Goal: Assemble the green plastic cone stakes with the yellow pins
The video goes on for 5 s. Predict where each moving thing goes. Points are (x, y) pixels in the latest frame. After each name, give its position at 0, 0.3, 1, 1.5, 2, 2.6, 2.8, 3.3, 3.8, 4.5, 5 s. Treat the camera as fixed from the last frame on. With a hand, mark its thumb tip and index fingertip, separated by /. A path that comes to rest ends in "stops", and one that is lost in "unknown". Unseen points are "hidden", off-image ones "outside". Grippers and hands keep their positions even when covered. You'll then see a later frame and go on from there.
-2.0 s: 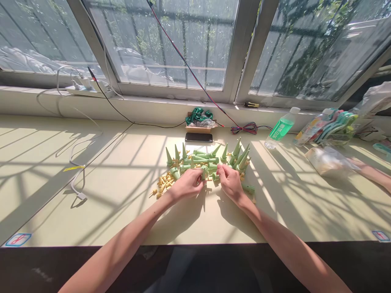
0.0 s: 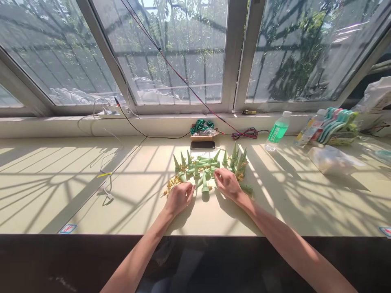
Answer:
small yellow pin: hidden hidden (169, 180) (169, 180) (202, 167) (211, 173) (210, 173) (212, 173) (212, 172) (214, 173) (217, 169)
left hand: (193, 187)/(189, 196) (190, 182)/(189, 188) (174, 180)/(170, 184) (171, 178)/(170, 184) (204, 166)/(201, 170) (211, 171)/(210, 174) (212, 173)/(210, 175) (212, 173)/(212, 176) (212, 173)/(212, 177) (210, 169)/(209, 176) (213, 180)/(208, 182)
right hand: (216, 175)/(214, 178) (216, 175)/(215, 180) (214, 176)/(214, 182) (213, 177)/(213, 182) (216, 171)/(214, 175) (216, 172)/(212, 170) (212, 176)/(210, 174) (214, 174)/(211, 174) (215, 174)/(213, 175) (216, 174)/(214, 175) (218, 170)/(217, 170)

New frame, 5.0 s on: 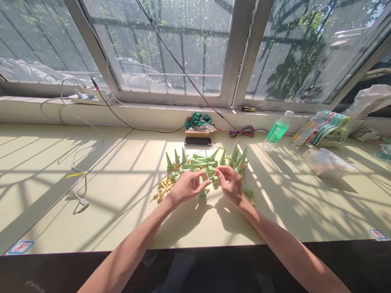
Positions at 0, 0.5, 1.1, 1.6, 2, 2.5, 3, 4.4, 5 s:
green plastic cone stake: (203, 190) (203, 190) (203, 186) (204, 172) (201, 171) (201, 170) (203, 170) stops
left hand: (211, 182)/(205, 184) (213, 190)/(206, 187) (212, 194)/(208, 189) (209, 180)/(211, 171) (206, 177)/(209, 168) (208, 176)/(209, 165) (208, 178)/(211, 166) (209, 179)/(212, 169) (209, 180)/(212, 169)

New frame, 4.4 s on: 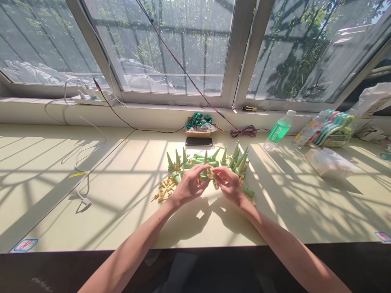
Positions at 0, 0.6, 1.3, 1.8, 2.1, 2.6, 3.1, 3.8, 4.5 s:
right hand: (215, 175)/(211, 173) (216, 175)/(212, 173) (214, 174)/(212, 174) (215, 174)/(215, 179) (216, 173)/(216, 181) (213, 175)/(211, 174) (214, 173)/(214, 181) (213, 174)/(211, 178) (212, 175)/(210, 176)

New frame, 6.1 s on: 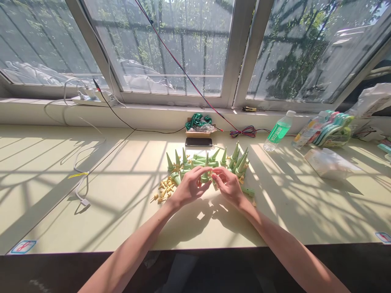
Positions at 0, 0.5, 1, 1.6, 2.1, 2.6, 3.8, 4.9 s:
right hand: (212, 175)/(211, 174) (213, 175)/(212, 181) (211, 177)/(210, 176) (213, 175)/(213, 182) (212, 176)/(210, 177) (212, 175)/(213, 181) stops

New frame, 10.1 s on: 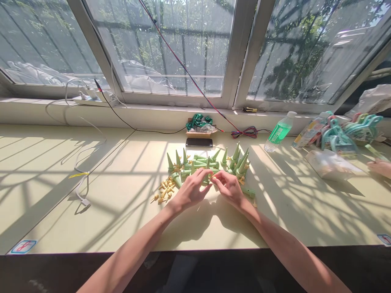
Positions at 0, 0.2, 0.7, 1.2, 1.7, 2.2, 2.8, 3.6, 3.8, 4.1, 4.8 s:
green plastic cone stake: (206, 177) (207, 177) (208, 177) (209, 175) (208, 178) (209, 178) (176, 157) (195, 151) (200, 153) (204, 154) (204, 154)
small yellow pin: (211, 177) (211, 177) (211, 178) (211, 176) (210, 179) (211, 178) (181, 160) (198, 147) hidden hidden hidden
left hand: (209, 183)/(213, 175) (209, 183)/(213, 176) (209, 186)/(213, 166) (209, 174)/(208, 173) (207, 177)/(207, 180) (209, 177)/(209, 180) (181, 160)/(176, 161) (195, 147)/(195, 147) (200, 147)/(202, 147) (203, 150)/(205, 151) (203, 147)/(201, 147)
right hand: (212, 178)/(214, 183) (212, 178)/(214, 183) (210, 178)/(211, 178) (212, 178)/(210, 178) (210, 181)/(210, 183) (211, 179)/(211, 182) (214, 175)/(211, 175) (212, 177)/(210, 183) stops

